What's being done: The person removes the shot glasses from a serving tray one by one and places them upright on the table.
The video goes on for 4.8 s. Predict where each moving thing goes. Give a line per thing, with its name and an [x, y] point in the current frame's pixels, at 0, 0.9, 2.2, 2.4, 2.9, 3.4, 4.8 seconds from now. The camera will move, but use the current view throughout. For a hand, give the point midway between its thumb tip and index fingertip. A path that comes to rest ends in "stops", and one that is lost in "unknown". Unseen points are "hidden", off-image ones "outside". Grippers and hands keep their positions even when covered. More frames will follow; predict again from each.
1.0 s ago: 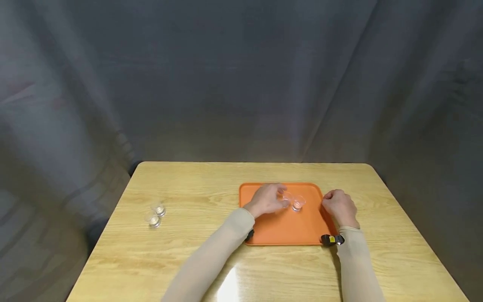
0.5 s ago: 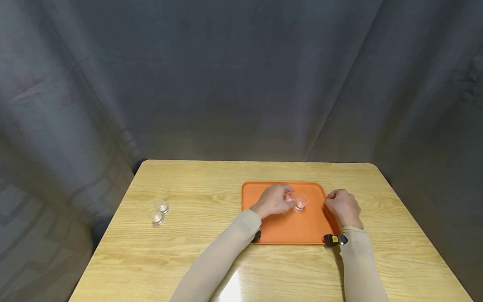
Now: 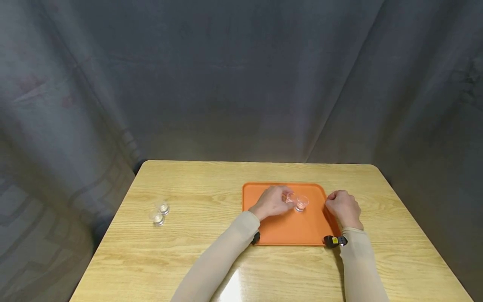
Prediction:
clear shot glass: [289, 199] [287, 196] [270, 198] [267, 200] [253, 201] [238, 201] [199, 209]
left hand: [299, 200] [299, 199] [284, 200] [278, 200] [263, 202] [247, 200] [205, 208]

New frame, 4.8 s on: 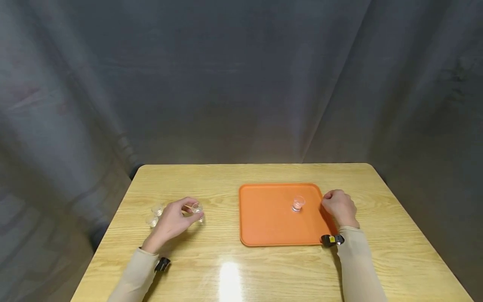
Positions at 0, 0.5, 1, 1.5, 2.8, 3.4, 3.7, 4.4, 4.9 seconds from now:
clear shot glass: [196, 212] [186, 219] [169, 216] stops
left hand: [203, 210] [190, 219] [173, 213] [167, 213] [167, 214] [171, 212] [174, 211] [187, 208] [198, 205]

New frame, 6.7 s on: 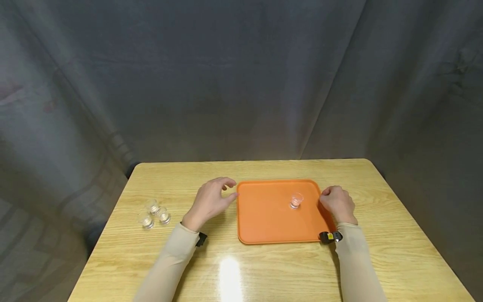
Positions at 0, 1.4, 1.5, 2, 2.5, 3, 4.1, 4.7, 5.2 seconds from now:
left hand: [240, 191] [279, 196] [282, 197] [294, 196] [302, 200] stops

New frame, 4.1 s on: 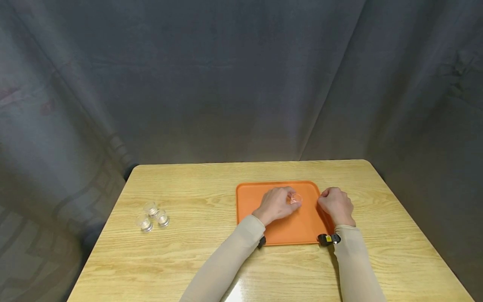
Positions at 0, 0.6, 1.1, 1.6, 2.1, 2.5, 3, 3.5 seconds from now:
clear shot glass: [294, 200] [294, 200] [293, 200] [290, 201] [284, 202] [277, 204] [266, 205] [255, 209]
left hand: [303, 201] [303, 199] [303, 198] [300, 197] [292, 199] [286, 201] [273, 203] [263, 205]

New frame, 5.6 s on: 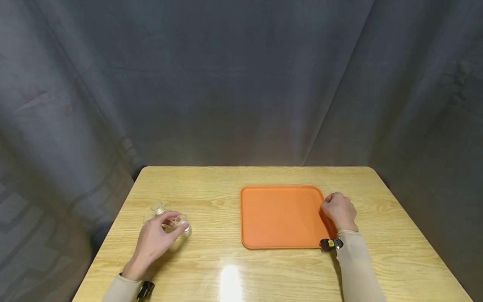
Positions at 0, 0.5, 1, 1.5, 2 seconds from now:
clear shot glass: [183, 225] [168, 225] [162, 226] stops
left hand: [185, 221] [168, 221] [163, 223] stops

